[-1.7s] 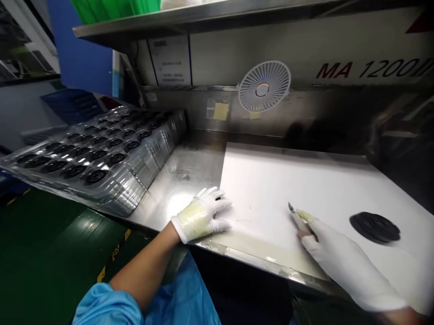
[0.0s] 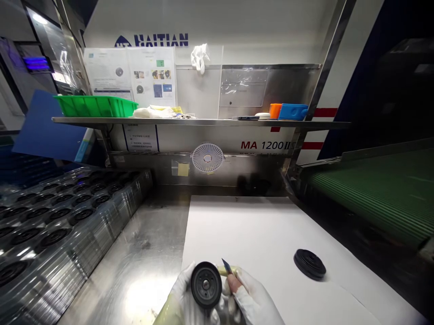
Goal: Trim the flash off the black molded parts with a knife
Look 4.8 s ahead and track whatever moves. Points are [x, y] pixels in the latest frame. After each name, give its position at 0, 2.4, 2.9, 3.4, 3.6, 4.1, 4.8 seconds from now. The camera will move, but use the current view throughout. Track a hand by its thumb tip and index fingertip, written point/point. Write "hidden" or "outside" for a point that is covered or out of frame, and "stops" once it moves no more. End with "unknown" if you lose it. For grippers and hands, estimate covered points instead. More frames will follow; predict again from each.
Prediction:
slim metal trimming knife: [229, 270] hidden [188, 283] [210, 274] [217, 276] [217, 282] [215, 289]
black round molded part: [206, 284] [134, 242] stops
black round molded part: [311, 262] hidden [189, 280] [198, 275] [200, 275] [201, 276] [200, 284]

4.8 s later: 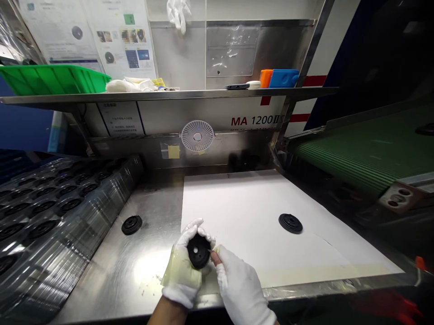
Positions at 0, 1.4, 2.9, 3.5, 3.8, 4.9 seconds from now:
slim metal trimming knife: [212, 252] [206, 263] [211, 259] [201, 268] [245, 243] [202, 272]
black round molded part: [199, 251] [198, 248] [194, 261] [190, 256] [189, 254] [187, 261]
left hand: [196, 227]/[198, 220] [192, 229]/[189, 223] [191, 237]/[195, 226] [185, 237]/[183, 226] [182, 236]/[182, 225] [177, 237]/[177, 231]
right hand: [219, 256]/[214, 264] [212, 268]/[209, 276] [217, 268]/[209, 268] [207, 270]/[203, 282] [245, 260]/[244, 239] [208, 276]/[209, 287]

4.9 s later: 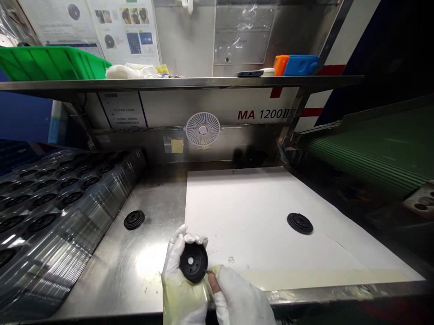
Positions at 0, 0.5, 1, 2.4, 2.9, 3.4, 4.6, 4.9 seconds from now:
slim metal trimming knife: [209, 273] [211, 274] [213, 276] hidden hidden [297, 219] [231, 252] [219, 256]
black round molded part: [193, 262] [190, 260] [182, 253] [185, 259] [181, 264] [161, 249] [141, 234] [141, 234]
black round molded part: [300, 223] [300, 223] [300, 223] [300, 223] [300, 223] [296, 224] [198, 260] [202, 266]
left hand: [183, 235]/[182, 229] [180, 233]/[177, 229] [174, 232]/[173, 224] [169, 229]/[180, 221] [166, 232]/[176, 223] [172, 241]/[173, 227] [198, 233]/[199, 226] [203, 235]/[204, 231]

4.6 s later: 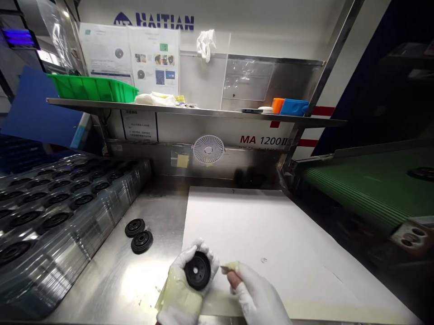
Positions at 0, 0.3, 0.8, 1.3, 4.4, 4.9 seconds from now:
slim metal trimming knife: [227, 269] [215, 272] [207, 282] [212, 279] [227, 262] [239, 254]
black round molded part: [197, 270] [202, 274] [204, 265] [206, 269] [210, 294] [209, 266]
left hand: [197, 246]/[198, 240] [202, 248]/[203, 244] [196, 245]/[197, 236] [202, 243]/[202, 241] [223, 277]/[216, 241] [210, 256]/[205, 238]
right hand: [230, 271]/[225, 279] [221, 276]/[219, 288] [213, 285]/[211, 300] [217, 283]/[215, 295] [217, 261]/[215, 271] [236, 260]/[230, 266]

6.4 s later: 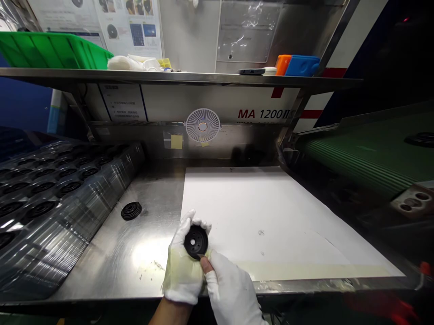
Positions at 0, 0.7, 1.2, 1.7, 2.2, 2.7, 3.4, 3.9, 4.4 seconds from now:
slim metal trimming knife: [201, 256] [202, 255] [202, 255] [203, 256] [204, 259] [213, 252] [204, 262] [217, 251] [205, 263]
black round molded part: [195, 242] [194, 241] [196, 239] [196, 242] [196, 243] [197, 247] stops
left hand: [191, 221]/[192, 215] [190, 221]/[191, 212] [189, 220]/[189, 210] [190, 219]/[190, 212] [191, 221]/[193, 213] [194, 220]/[198, 214] [194, 221]/[198, 216] [196, 225]/[201, 217] [196, 222]/[198, 218]
right hand: [207, 261]/[208, 272] [208, 259]/[207, 269] [207, 260]/[206, 271] [208, 260]/[208, 271] [210, 262]/[208, 271] [217, 258]/[217, 268] [211, 266]/[209, 272] [221, 256]/[224, 270] [213, 264]/[216, 276]

